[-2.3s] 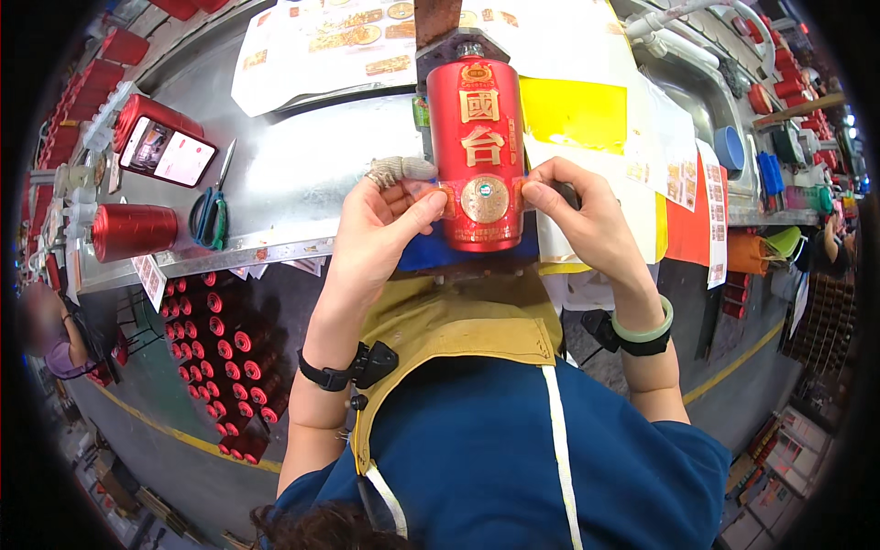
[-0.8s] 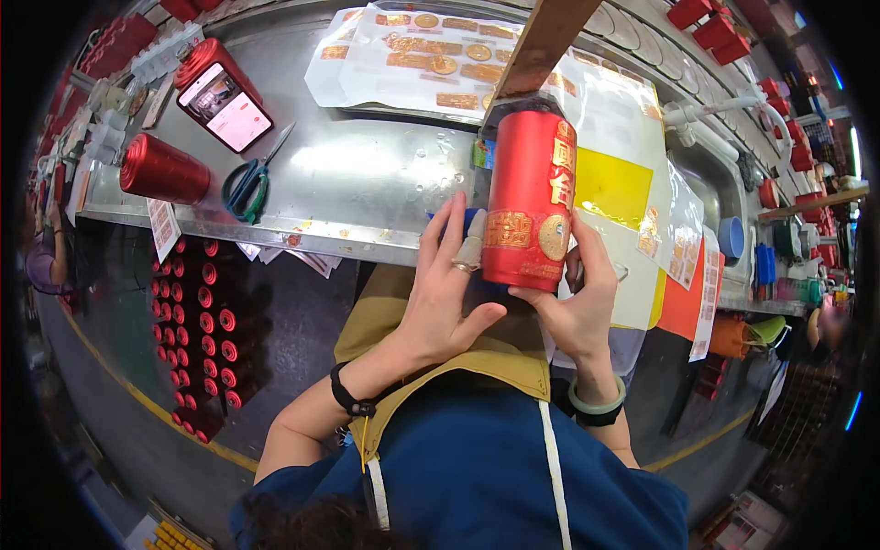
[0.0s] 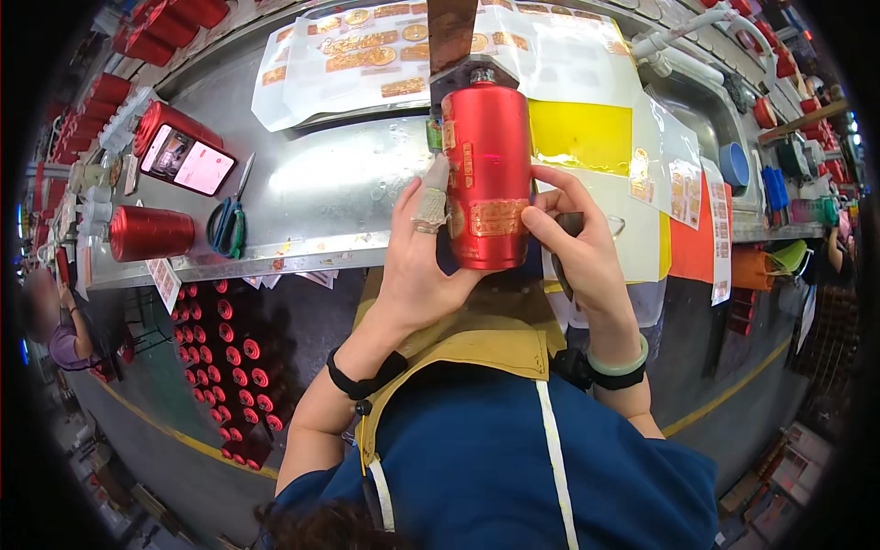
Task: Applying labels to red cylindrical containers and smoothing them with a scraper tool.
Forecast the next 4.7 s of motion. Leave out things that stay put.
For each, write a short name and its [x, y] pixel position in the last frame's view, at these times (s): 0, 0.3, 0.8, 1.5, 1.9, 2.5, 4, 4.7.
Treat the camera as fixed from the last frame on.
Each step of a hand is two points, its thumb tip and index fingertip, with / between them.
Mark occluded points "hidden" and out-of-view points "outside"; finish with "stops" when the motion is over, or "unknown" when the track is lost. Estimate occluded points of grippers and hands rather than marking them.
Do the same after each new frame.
dark green scraper: [567, 236] [573, 231] [556, 251] [563, 234] [565, 231] [566, 229] [563, 215] [564, 216]
left hand: [489, 258]/[449, 167] [493, 264]/[445, 159] [471, 220]/[443, 148] [472, 222]/[446, 146] [472, 221]/[444, 148] [471, 221]/[444, 148] [479, 216]/[440, 141] [482, 266]/[470, 202]
right hand: [522, 213]/[527, 174] [524, 222]/[531, 180] [558, 227]/[548, 220] [532, 213]/[545, 211] [533, 215]/[547, 211] [532, 212]/[549, 211] [567, 204]/[568, 182] [561, 202]/[565, 182]

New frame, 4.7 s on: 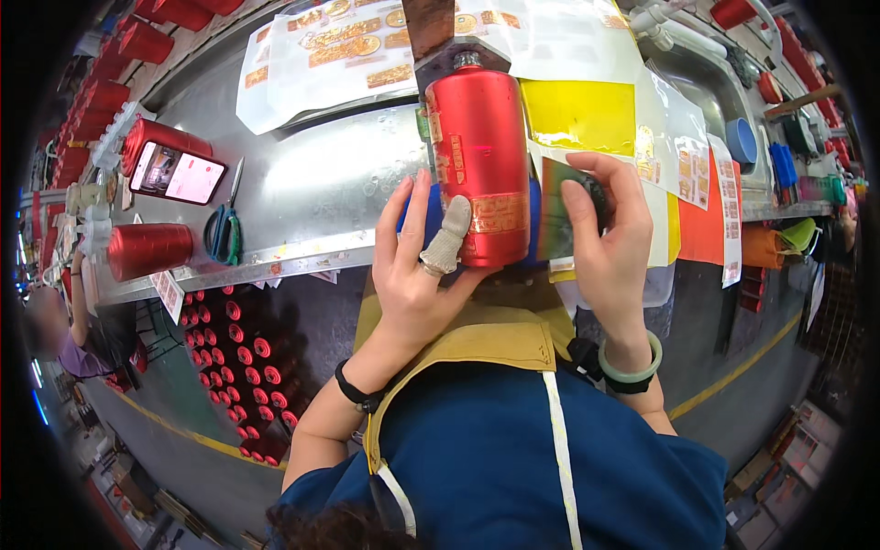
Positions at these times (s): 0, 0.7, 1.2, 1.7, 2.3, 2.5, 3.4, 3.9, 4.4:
red bottle with gold characters: [480, 165] [483, 162] [478, 165] [481, 163] [478, 165] [481, 164] [475, 163] [470, 135] [475, 164]
dark green scraper: [565, 205] [580, 211] [571, 206] [554, 231] [553, 232] [554, 231] [557, 228] [559, 212] [561, 207]
left hand: [482, 259]/[464, 196] [485, 245]/[426, 165] [500, 262]/[432, 155] [438, 215]/[426, 152] [445, 213]/[424, 146] [444, 211]/[424, 147] [451, 222]/[429, 165] [516, 237]/[510, 170] [437, 207]/[425, 163]
right hand: [561, 190]/[565, 169] [580, 189]/[580, 172] [573, 189]/[570, 165] [495, 263]/[531, 163] [488, 265]/[527, 163] [493, 262]/[528, 163] [491, 268]/[528, 165] [517, 209]/[519, 162] [511, 210]/[521, 161]

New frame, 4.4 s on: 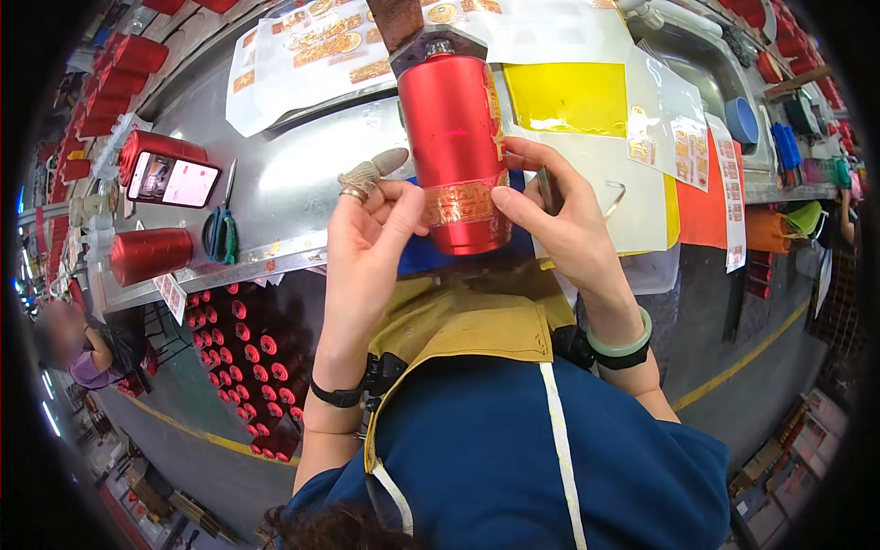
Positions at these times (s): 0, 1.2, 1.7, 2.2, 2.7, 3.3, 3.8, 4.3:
gold band label with medallion: [462, 203] [467, 203] [466, 202] [466, 202] [471, 199] stops
dark green scraper: [549, 191] [550, 192] [548, 192] [547, 196] [537, 199] [477, 218] [567, 188] [567, 197]
left hand: [417, 196]/[405, 153] [430, 203]/[410, 156] [432, 203]/[411, 156] [413, 201]/[384, 152] [464, 240]/[431, 182] [449, 241]/[416, 180] [453, 249]/[417, 172] [448, 240]/[398, 167]
right hand: [495, 197]/[506, 146] [496, 195]/[506, 147] [484, 199]/[506, 148] [480, 201]/[509, 150] [540, 184]/[541, 153] [476, 205]/[481, 176] [579, 175]/[579, 147] [577, 173]/[567, 151]

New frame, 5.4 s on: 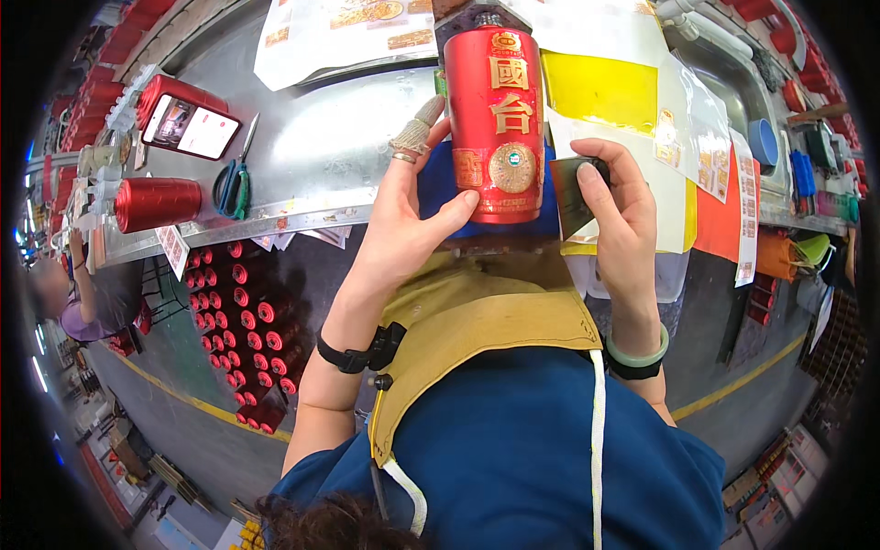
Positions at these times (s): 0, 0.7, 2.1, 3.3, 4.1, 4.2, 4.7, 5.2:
dark green scraper: [573, 192] [565, 188] [570, 189] [561, 188] [602, 181] [613, 181] [626, 183] [625, 181]
left hand: [479, 195]/[438, 107] [478, 181]/[450, 112] [481, 236]/[486, 196] [489, 177]/[450, 106] [524, 238]/[535, 199] [503, 234]/[504, 197] [506, 231]/[476, 145] [497, 221]/[459, 149]
right hand: [584, 169]/[572, 149] [575, 160]/[564, 138] [572, 162]/[569, 141] [512, 191]/[539, 146] [574, 165]/[561, 147] [594, 163]/[572, 145] [612, 150]/[584, 133] [607, 157]/[586, 134]

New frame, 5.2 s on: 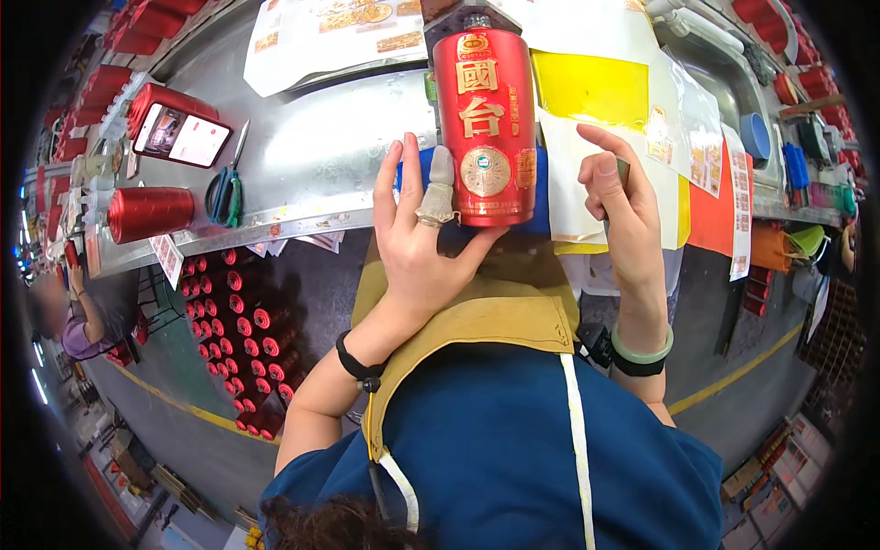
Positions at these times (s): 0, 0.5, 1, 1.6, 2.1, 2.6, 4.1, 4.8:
gold band label with medallion: [485, 170] [485, 168] [475, 166] [486, 168] [482, 162] [483, 171] [477, 159] [493, 143]
dark green scraper: [617, 179] [602, 178] [597, 167] [518, 143] [470, 190] [518, 109] [508, 167] [685, 188]
left hand: [490, 222]/[450, 151] [488, 211]/[452, 135] [512, 230]/[510, 154] [491, 209]/[442, 119] [484, 211]/[443, 130] [479, 212]/[430, 127] [474, 205]/[436, 139] [487, 192]/[474, 142]
right hand: [598, 155]/[576, 132] [599, 141]/[590, 117] [615, 129]/[597, 108] [548, 158]/[533, 141] [516, 197]/[496, 186] [528, 146]/[516, 127] [533, 188]/[521, 187] [691, 186]/[717, 172]

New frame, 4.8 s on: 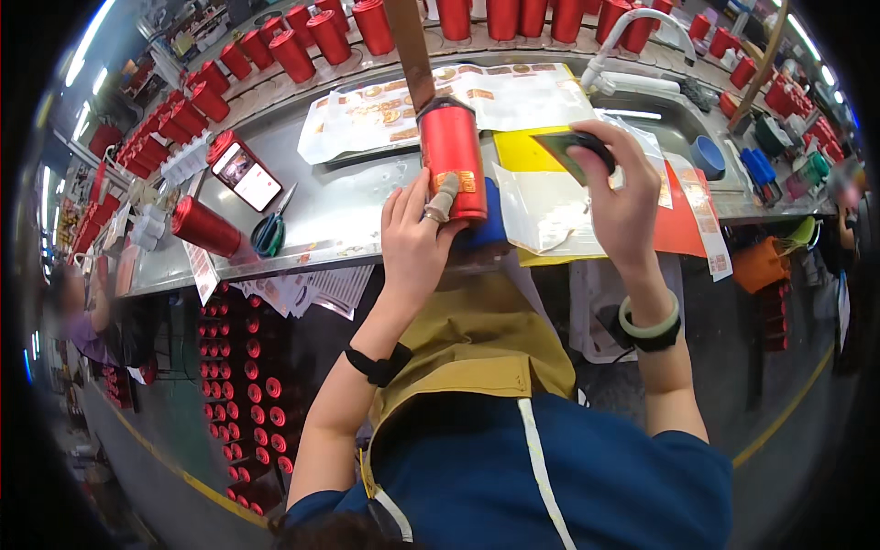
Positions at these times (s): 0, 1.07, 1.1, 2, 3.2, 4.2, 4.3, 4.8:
red bottle with gold characters: [452, 161] [451, 161] [451, 161] [459, 181] [451, 173] [460, 170] stops
gold band label with medallion: [459, 183] [456, 178] [458, 179] [465, 213] [451, 204] [470, 199] stops
dark green scraper: [569, 151] [625, 222] [612, 216] [459, 155] [502, 138] [469, 160] [462, 228] [467, 150]
left hand: [461, 224]/[445, 180] [466, 219]/[432, 169] [466, 221]/[432, 171] [458, 242]/[433, 195] [467, 234]/[457, 178] [471, 239]/[438, 185] [471, 237]/[440, 183] [476, 231]/[428, 179]
right hand: [576, 150]/[582, 128] [643, 205]/[649, 182] [623, 203]/[630, 181] [477, 179]/[466, 166] [508, 147]/[500, 128] [491, 181]/[473, 169] [481, 211]/[463, 199] [479, 169]/[461, 154]

